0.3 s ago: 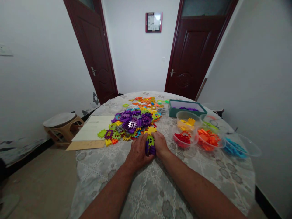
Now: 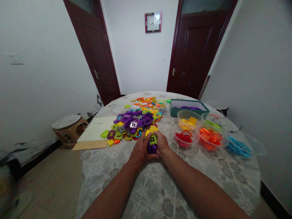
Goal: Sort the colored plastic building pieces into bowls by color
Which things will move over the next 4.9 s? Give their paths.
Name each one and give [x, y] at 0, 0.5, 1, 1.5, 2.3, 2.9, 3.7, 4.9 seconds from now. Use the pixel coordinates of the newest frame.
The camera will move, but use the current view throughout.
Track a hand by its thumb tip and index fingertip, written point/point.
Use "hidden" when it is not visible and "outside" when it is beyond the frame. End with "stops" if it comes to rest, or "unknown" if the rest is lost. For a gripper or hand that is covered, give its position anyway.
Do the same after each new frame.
yellow gear piece: [154, 128] [156, 127] [159, 125] [157, 126] [174, 116] hidden hidden hidden
yellow block piece: [148, 133] [147, 129] [146, 127] [145, 124] [148, 125] [155, 130] [186, 118] [190, 118]
purple block piece: hidden hidden [148, 129] [143, 129] [143, 128] [148, 135] [151, 137] [161, 133]
lime green gear piece: [153, 140] [151, 132] [145, 127] [139, 126] [139, 125] [146, 130] stops
light blue gear piece: hidden hidden [153, 139] [149, 135] [148, 138] [151, 146] stops
left hand: [158, 158]/[151, 134] [152, 143]/[151, 132] [150, 131]/[150, 127] [144, 130]/[145, 126] [144, 132]/[145, 126] [147, 138]/[152, 132] [150, 140]/[155, 137] [152, 139]/[154, 137]
right hand: [154, 132]/[155, 135] [157, 130]/[156, 132] [159, 128]/[159, 130] [157, 128]/[156, 129] [178, 117]/[175, 111] [169, 125]/[167, 119] [189, 118]/[190, 113] [162, 134]/[159, 132]

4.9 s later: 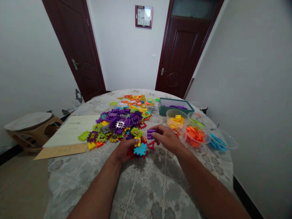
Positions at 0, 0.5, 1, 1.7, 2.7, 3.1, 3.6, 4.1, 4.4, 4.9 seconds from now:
purple block piece: [151, 134] [168, 112] hidden hidden hidden hidden hidden hidden hidden hidden
lime green gear piece: [136, 132] [138, 132] [139, 132] [197, 112] hidden hidden hidden hidden hidden hidden
light blue gear piece: [141, 150] [141, 150] [141, 150] [143, 149] [146, 146] [146, 145] [214, 122] hidden hidden hidden
red square frame piece: hidden hidden hidden hidden hidden hidden [144, 139] [145, 141] [147, 142] [153, 140]
yellow block piece: [138, 142] [139, 142] [139, 142] [141, 140] [139, 139] [137, 135] [139, 137] [141, 138] stops
left hand: [141, 140]/[144, 138] [141, 142]/[144, 139] [142, 142]/[144, 138] [143, 141]/[141, 135] [141, 139]/[140, 134] [139, 135]/[136, 130] [142, 136]/[138, 130] [143, 139]/[140, 132] stops
right hand: [152, 135]/[149, 132] [168, 112]/[167, 111] [146, 130]/[145, 127] [200, 114]/[198, 111] [147, 148]/[146, 140] [151, 148]/[148, 139] [215, 126]/[212, 119] [174, 133]/[170, 126] [150, 151]/[144, 145] [159, 144]/[153, 142]

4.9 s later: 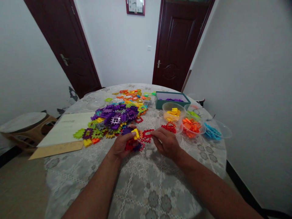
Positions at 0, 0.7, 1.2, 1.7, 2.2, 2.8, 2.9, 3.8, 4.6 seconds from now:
yellow block piece: [136, 134] [140, 137] [144, 137] [170, 107] hidden hidden hidden hidden hidden
purple gear piece: [127, 131] [131, 133] [136, 135] [135, 135] [136, 136] [149, 126] [152, 123] hidden hidden
red gear piece: hidden hidden hidden hidden hidden [127, 143] [124, 141] [137, 134] [165, 124]
yellow block piece: hidden hidden hidden hidden hidden [126, 135] [122, 134] [132, 133] [135, 131]
left hand: [137, 133]/[136, 127] [142, 136]/[138, 130] [146, 140]/[143, 133] [143, 140]/[144, 130] [144, 142]/[146, 136] [129, 129]/[133, 125] [123, 126]/[129, 126] [138, 135]/[136, 127] [135, 131]/[134, 124]
right hand: [154, 138]/[148, 136] [152, 139]/[148, 132] [147, 144]/[143, 138] [172, 110]/[170, 104] [137, 142]/[133, 134] [156, 127]/[151, 125] [159, 123]/[154, 122] [140, 140]/[137, 130] [171, 123]/[167, 119]

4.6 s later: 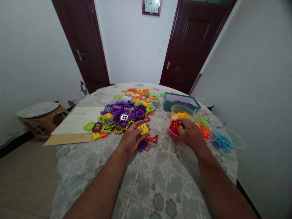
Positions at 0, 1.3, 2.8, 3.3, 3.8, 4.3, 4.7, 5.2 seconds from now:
yellow block piece: [144, 130] [185, 115] hidden hidden hidden hidden hidden hidden
red lattice piece: [154, 139] [154, 139] [155, 134] [153, 137] [152, 137] [148, 136] [147, 137] [146, 139]
purple square piece: [143, 145] [143, 145] [143, 140] [141, 140] [138, 140] hidden hidden hidden
left hand: [144, 129]/[143, 122] [135, 122]/[136, 122] [144, 142]/[147, 137] [143, 141]/[143, 137] [142, 139]/[142, 136] [146, 148]/[145, 139] [143, 147]/[146, 139] [139, 147]/[142, 130]
right hand: [181, 126]/[176, 121] [189, 111]/[189, 105] [159, 140]/[157, 134] [158, 139]/[153, 136] [154, 139]/[151, 135] [152, 140]/[149, 132] [152, 140]/[149, 139] [150, 143]/[148, 145]

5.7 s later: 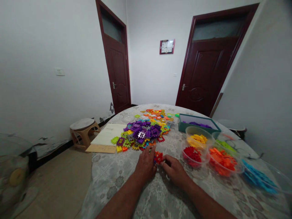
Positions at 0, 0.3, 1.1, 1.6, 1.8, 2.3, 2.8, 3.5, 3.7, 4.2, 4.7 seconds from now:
red lattice piece: [158, 158] [159, 156] [164, 151] [163, 153] [164, 153] [167, 151] [169, 146] [195, 136] [202, 140] [197, 148] hidden
light orange lattice piece: hidden [156, 153] [158, 142] [159, 152] [159, 153] [161, 152] [161, 148] [160, 143] [161, 144] [163, 146] [169, 150]
dark orange lattice piece: hidden hidden [154, 158] [152, 165] [153, 166] [154, 164] [154, 161] [153, 158] [154, 159] [156, 160] [159, 165]
lime green lattice piece: hidden hidden hidden hidden hidden hidden hidden hidden hidden [161, 155] [165, 160]
left hand: [153, 165]/[155, 146] [153, 163]/[155, 146] [160, 152]/[162, 144] [160, 162]/[165, 159] [160, 163]/[166, 161] [164, 152]/[166, 160] unknown
right hand: [162, 163]/[160, 165] [162, 163]/[159, 164] [166, 155]/[164, 155] [166, 157]/[162, 154] [166, 156]/[163, 154] [168, 152]/[166, 154] [171, 149]/[170, 148] [200, 140]/[196, 135] [209, 141]/[206, 140] [202, 142]/[197, 140] [173, 150]/[171, 146]

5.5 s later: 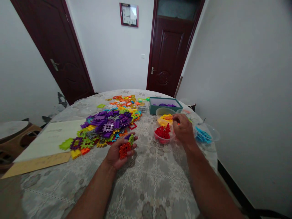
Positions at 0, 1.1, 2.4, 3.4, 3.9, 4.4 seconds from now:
dark orange lattice piece: [124, 150] [131, 153] hidden hidden hidden hidden
lime green lattice piece: [131, 139] [132, 137] [137, 145] [173, 117] hidden hidden
purple square piece: [128, 137] [128, 138] [130, 149] [134, 144] stops
left hand: [129, 143]/[133, 132] [133, 140]/[132, 133] [136, 140]/[140, 138] [133, 140]/[141, 138] [131, 143]/[139, 137] [131, 142]/[139, 136]
right hand: [176, 121]/[173, 121] [134, 153]/[130, 150] [152, 133]/[149, 129] [176, 118]/[175, 115] [166, 123]/[163, 119] [136, 153]/[132, 151]

